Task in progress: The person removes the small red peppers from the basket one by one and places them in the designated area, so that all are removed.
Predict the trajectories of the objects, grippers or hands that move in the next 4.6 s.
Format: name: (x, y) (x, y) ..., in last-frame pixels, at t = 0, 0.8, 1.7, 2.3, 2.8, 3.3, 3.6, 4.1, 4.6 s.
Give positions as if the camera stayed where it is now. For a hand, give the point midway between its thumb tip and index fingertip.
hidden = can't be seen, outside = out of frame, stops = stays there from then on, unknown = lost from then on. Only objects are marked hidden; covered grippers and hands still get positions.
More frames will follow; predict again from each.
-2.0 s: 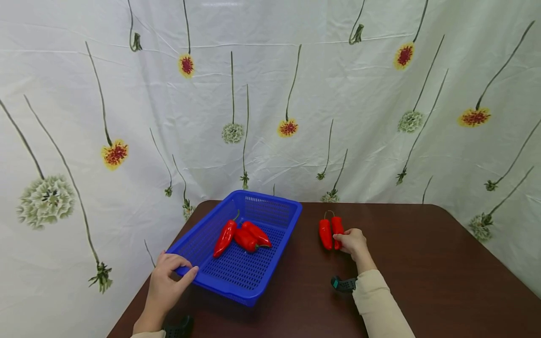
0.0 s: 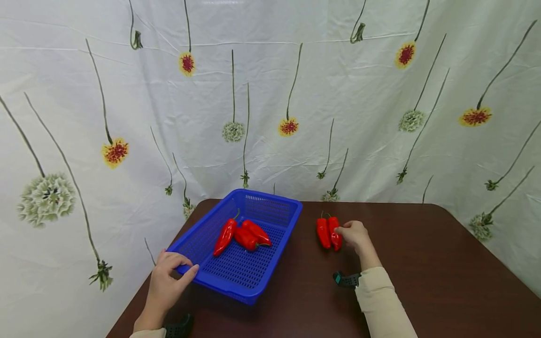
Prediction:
right hand: (329, 228) (318, 218) (297, 211) (279, 204) (271, 204) (261, 205) (258, 207) (254, 208) (249, 213)

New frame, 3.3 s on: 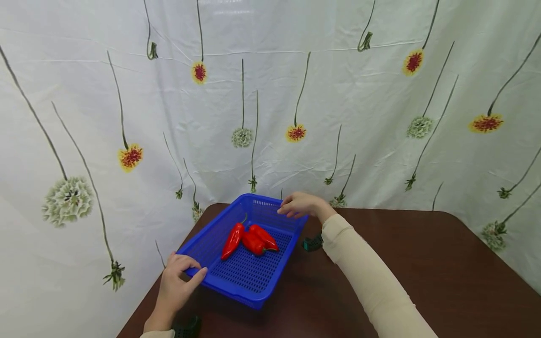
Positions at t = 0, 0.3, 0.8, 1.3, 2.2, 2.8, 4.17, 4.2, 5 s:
right hand: (268, 209) (265, 211) (262, 212) (257, 217) (252, 224) (252, 230) (255, 237) stops

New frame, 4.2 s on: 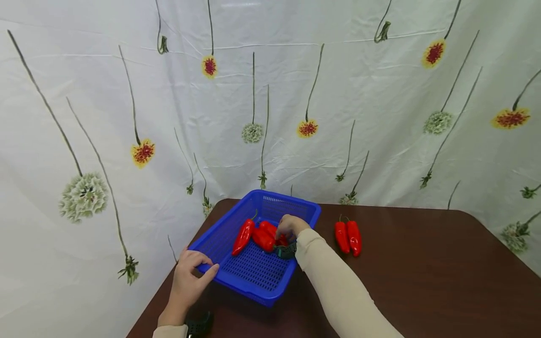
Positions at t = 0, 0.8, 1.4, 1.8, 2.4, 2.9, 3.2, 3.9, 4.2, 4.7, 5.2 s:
small red pepper: (272, 232) (272, 231) (268, 230) (265, 226) (261, 220) (258, 209) (256, 204) (270, 206) (276, 206) (286, 208) (298, 210)
right hand: (265, 234) (266, 237) (262, 234) (259, 231) (254, 224) (252, 215) (251, 210) (264, 211) (270, 212) (279, 215) (291, 216)

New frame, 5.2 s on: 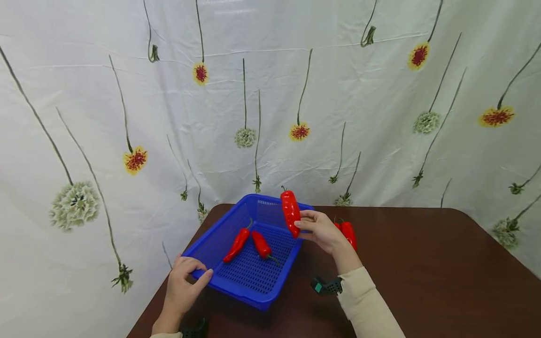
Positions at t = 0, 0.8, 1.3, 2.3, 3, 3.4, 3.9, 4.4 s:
small red pepper: (291, 212) (305, 215) (318, 211) (340, 214) (359, 219) (364, 226) (363, 234) (363, 238)
right hand: (285, 219) (301, 219) (312, 216) (333, 219) (350, 224) (354, 230) (354, 238) (355, 241)

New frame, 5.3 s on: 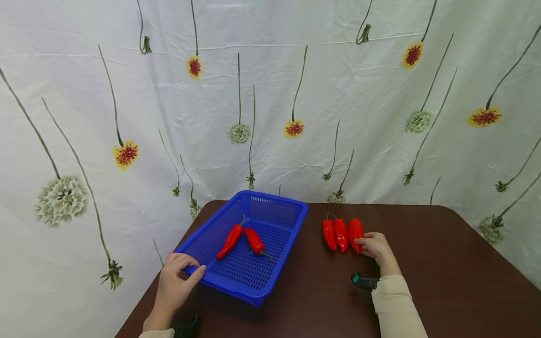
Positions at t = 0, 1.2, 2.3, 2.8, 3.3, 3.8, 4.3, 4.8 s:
right hand: (347, 238) (349, 237) (320, 215) (288, 210) (270, 214) (262, 217) (254, 217) (244, 222)

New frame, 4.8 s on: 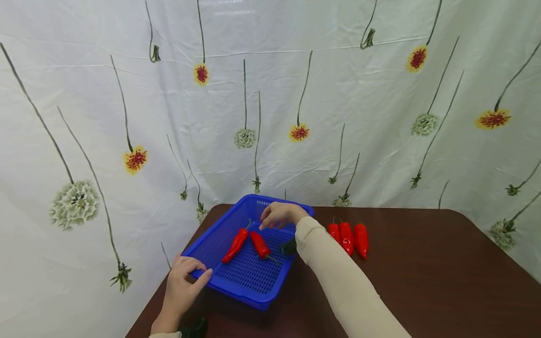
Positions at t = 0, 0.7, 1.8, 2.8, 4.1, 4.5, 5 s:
small red pepper: (260, 244) (260, 244) (260, 244) (259, 245) (257, 243) (254, 238) (252, 236)
right hand: (250, 225) (248, 230) (246, 238) (249, 244) (247, 243) (245, 239) (242, 235)

